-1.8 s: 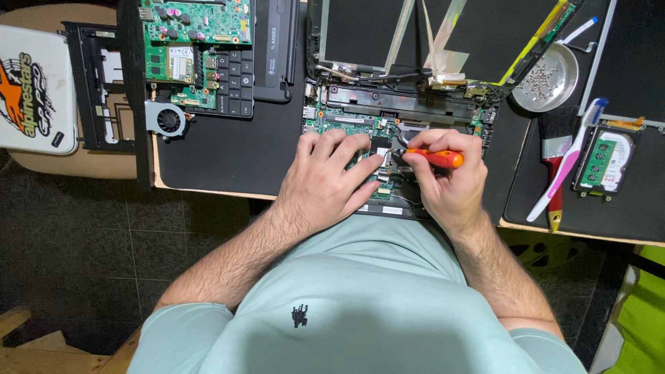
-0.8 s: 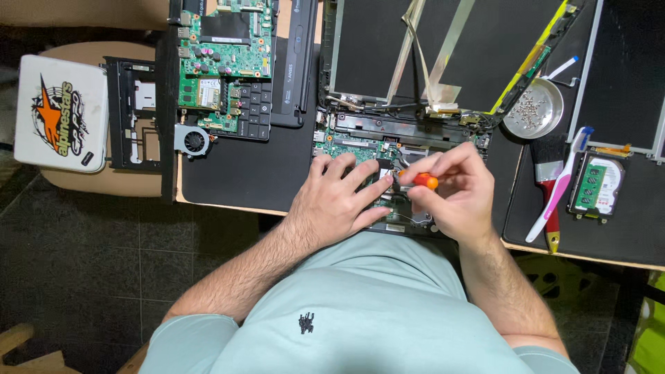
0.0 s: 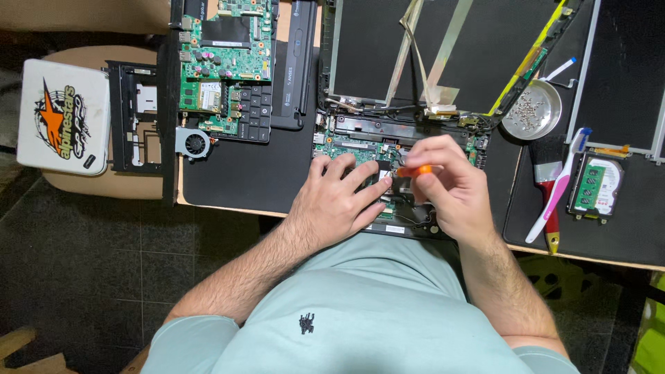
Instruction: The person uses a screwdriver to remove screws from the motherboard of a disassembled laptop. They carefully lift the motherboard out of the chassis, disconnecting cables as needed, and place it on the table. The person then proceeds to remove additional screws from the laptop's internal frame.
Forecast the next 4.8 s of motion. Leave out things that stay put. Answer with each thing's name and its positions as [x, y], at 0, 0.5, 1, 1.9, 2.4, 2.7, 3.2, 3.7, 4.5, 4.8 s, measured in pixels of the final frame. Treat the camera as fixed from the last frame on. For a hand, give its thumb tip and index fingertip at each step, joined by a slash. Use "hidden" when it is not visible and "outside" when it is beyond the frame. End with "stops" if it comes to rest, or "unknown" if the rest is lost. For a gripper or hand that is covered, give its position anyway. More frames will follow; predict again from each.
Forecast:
orange-handled screwdriver: [416, 171] [416, 170] [420, 172] [429, 164] [474, 180] [576, 150] [594, 128] [549, 175] [462, 191] [462, 188]
left hand: [386, 204]/[384, 183] [385, 203]/[384, 183] [386, 203]/[383, 183] [386, 201]/[384, 183] [386, 202]/[387, 180] [383, 202]/[383, 179] [395, 175]/[387, 180] [384, 171]/[383, 179] [392, 171]/[395, 172] [402, 173]/[401, 171]
right hand: [419, 173]/[411, 163] [432, 169]/[407, 145] [418, 176]/[413, 162] [452, 161]/[426, 155] [531, 185]/[490, 165] [532, 140]/[560, 131] [571, 110]/[576, 113] [523, 157]/[518, 162] [442, 185]/[446, 186] [441, 184]/[444, 184]

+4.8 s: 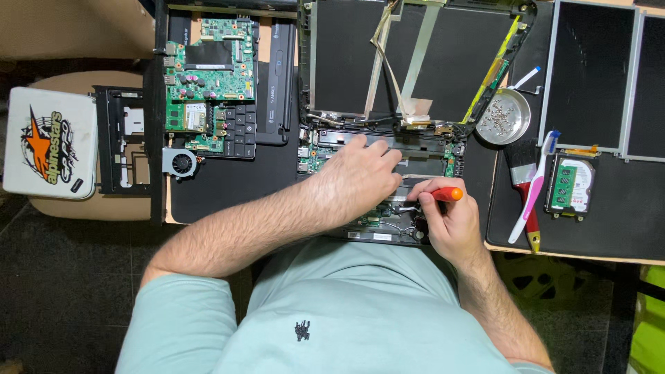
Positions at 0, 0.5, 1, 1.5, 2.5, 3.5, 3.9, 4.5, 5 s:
orange-handled screwdriver: [443, 194] [443, 193] [463, 203] [471, 224] outside [634, 220] [503, 193] [495, 195] [497, 193]
small wireless card with white label: hidden hidden hidden [412, 206] [602, 203] [581, 194] stops
left hand: [385, 182]/[384, 180] [388, 184]/[389, 176] [409, 188]/[410, 184] [411, 211]/[415, 199] [332, 207]/[330, 210] [335, 207]/[334, 210] [319, 205]/[313, 217] [289, 184]/[299, 196] [295, 180]/[298, 179]
right hand: [422, 191]/[426, 191] [424, 189]/[426, 190] [431, 196]/[441, 201] [417, 210]/[450, 223] [607, 206]/[644, 222] [615, 198]/[619, 220] [471, 186]/[492, 201] [468, 180]/[483, 200] [466, 179]/[485, 198]

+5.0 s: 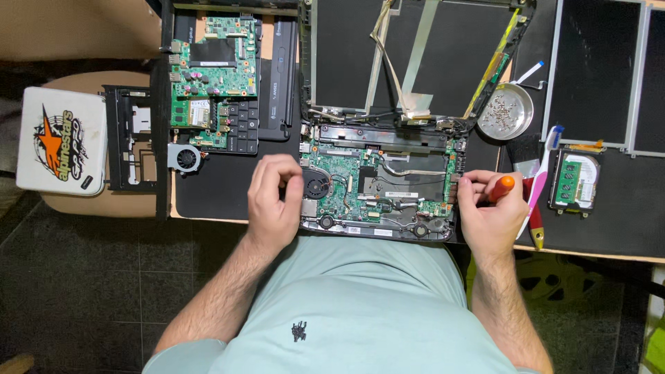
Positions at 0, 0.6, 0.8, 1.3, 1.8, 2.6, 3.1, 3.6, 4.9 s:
orange-handled screwdriver: [500, 188] [475, 189] [412, 167] [409, 156] [434, 169] [391, 211] [372, 214] [477, 186] [470, 173]
left hand: [296, 174]/[299, 173] [295, 172]/[297, 165] [295, 171]/[297, 165] [296, 170]/[295, 164] [300, 170]/[301, 161] [314, 204]/[305, 192] [301, 193]/[305, 194] [317, 213]/[312, 183] [312, 214]/[301, 198]
right hand: [468, 175]/[487, 193] [451, 169]/[464, 188] [403, 168]/[408, 163] [397, 157]/[411, 156] [417, 169]/[417, 170] [376, 218]/[397, 195] [360, 220]/[379, 200] [472, 186]/[494, 162] [390, 213]/[380, 193]

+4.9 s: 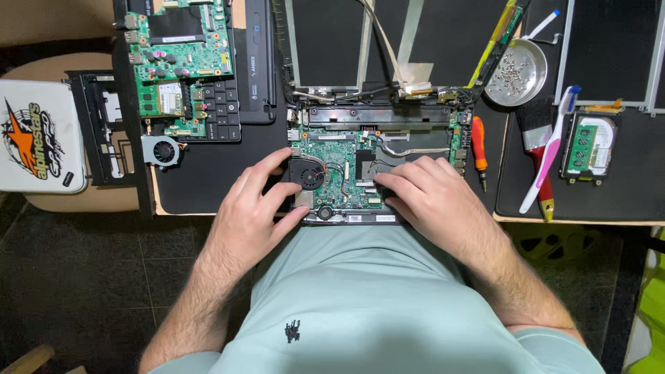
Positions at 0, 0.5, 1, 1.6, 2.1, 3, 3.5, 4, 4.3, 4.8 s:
green laptop motherboard with fan cutout: [346, 169] [346, 169] [346, 169] [346, 169] [348, 172] [352, 170] [358, 170] [379, 196] [395, 210] [392, 208]
left hand: [308, 205]/[294, 190] [308, 206]/[292, 187] [304, 203]/[293, 187] [304, 204]/[294, 190] [307, 210]/[296, 191] [312, 216]/[304, 194] [323, 223]/[314, 200] [328, 250]/[322, 230] [339, 255]/[330, 230] [338, 246]/[329, 227]
right hand: [391, 197]/[380, 177] [387, 195]/[383, 187] [398, 177]/[395, 177] [390, 191]/[391, 181] [393, 197]/[392, 184] [409, 193]/[408, 170] [420, 179]/[419, 163] [438, 208]/[441, 199] [457, 238]/[461, 231] [453, 235]/[456, 226]

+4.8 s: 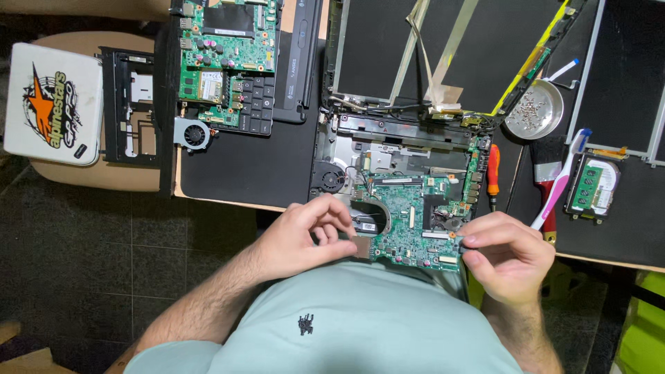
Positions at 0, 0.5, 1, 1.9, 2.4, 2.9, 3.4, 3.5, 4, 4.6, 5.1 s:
green laptop motherboard with fan cutout: [407, 217] [406, 215] [416, 212] [422, 221] [456, 225] [441, 191] [408, 190] [413, 192] [432, 192] [442, 192] [423, 225]
left hand: [351, 247]/[346, 228] [355, 184]/[363, 174] [343, 177]/[343, 176] [346, 165]/[348, 161] [352, 167]/[352, 163] [354, 167]/[355, 168] [364, 224]/[376, 205] [369, 224]/[381, 206] [387, 226]/[400, 213] [404, 212]/[407, 182] [378, 207]/[399, 174]
right hand: [465, 250]/[468, 242] [462, 244]/[464, 236] [471, 239]/[475, 235] [486, 220]/[483, 209] [522, 226]/[518, 214] [496, 219]/[506, 205] [460, 221]/[470, 203] [461, 224]/[463, 198] [471, 226]/[472, 217] [462, 227]/[479, 226] [475, 244]/[477, 238]

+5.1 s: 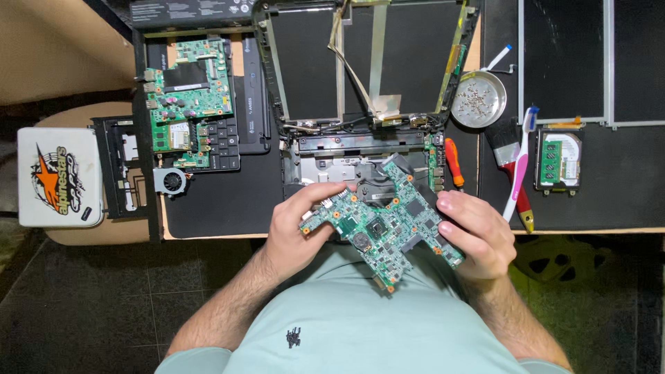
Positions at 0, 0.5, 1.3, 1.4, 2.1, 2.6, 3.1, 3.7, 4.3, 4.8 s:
orange-handled screwdriver: [454, 166] [454, 166] [454, 166] [454, 166] [454, 166] [452, 159] [472, 172] [365, 160] [355, 166] [344, 168]
green laptop motherboard with fan cutout: [382, 225] [399, 201] [661, 197] [652, 195] [623, 180] stops
left hand: [340, 216]/[349, 183] [346, 208]/[343, 220] [378, 215]/[379, 209] [381, 217]/[380, 211] [363, 212]/[364, 206] [310, 187]/[301, 208] [284, 179]/[293, 180] [324, 195]/[322, 170] [327, 200]/[321, 174] [329, 200]/[321, 188]
right hand: [433, 235]/[435, 230] [434, 231]/[454, 207] [661, 231]/outside [656, 230]/outside [646, 218]/outside [452, 174]/[456, 147] [461, 181]/[474, 151] [349, 161]/[363, 139] [345, 170]/[346, 153] [343, 167]/[334, 162]

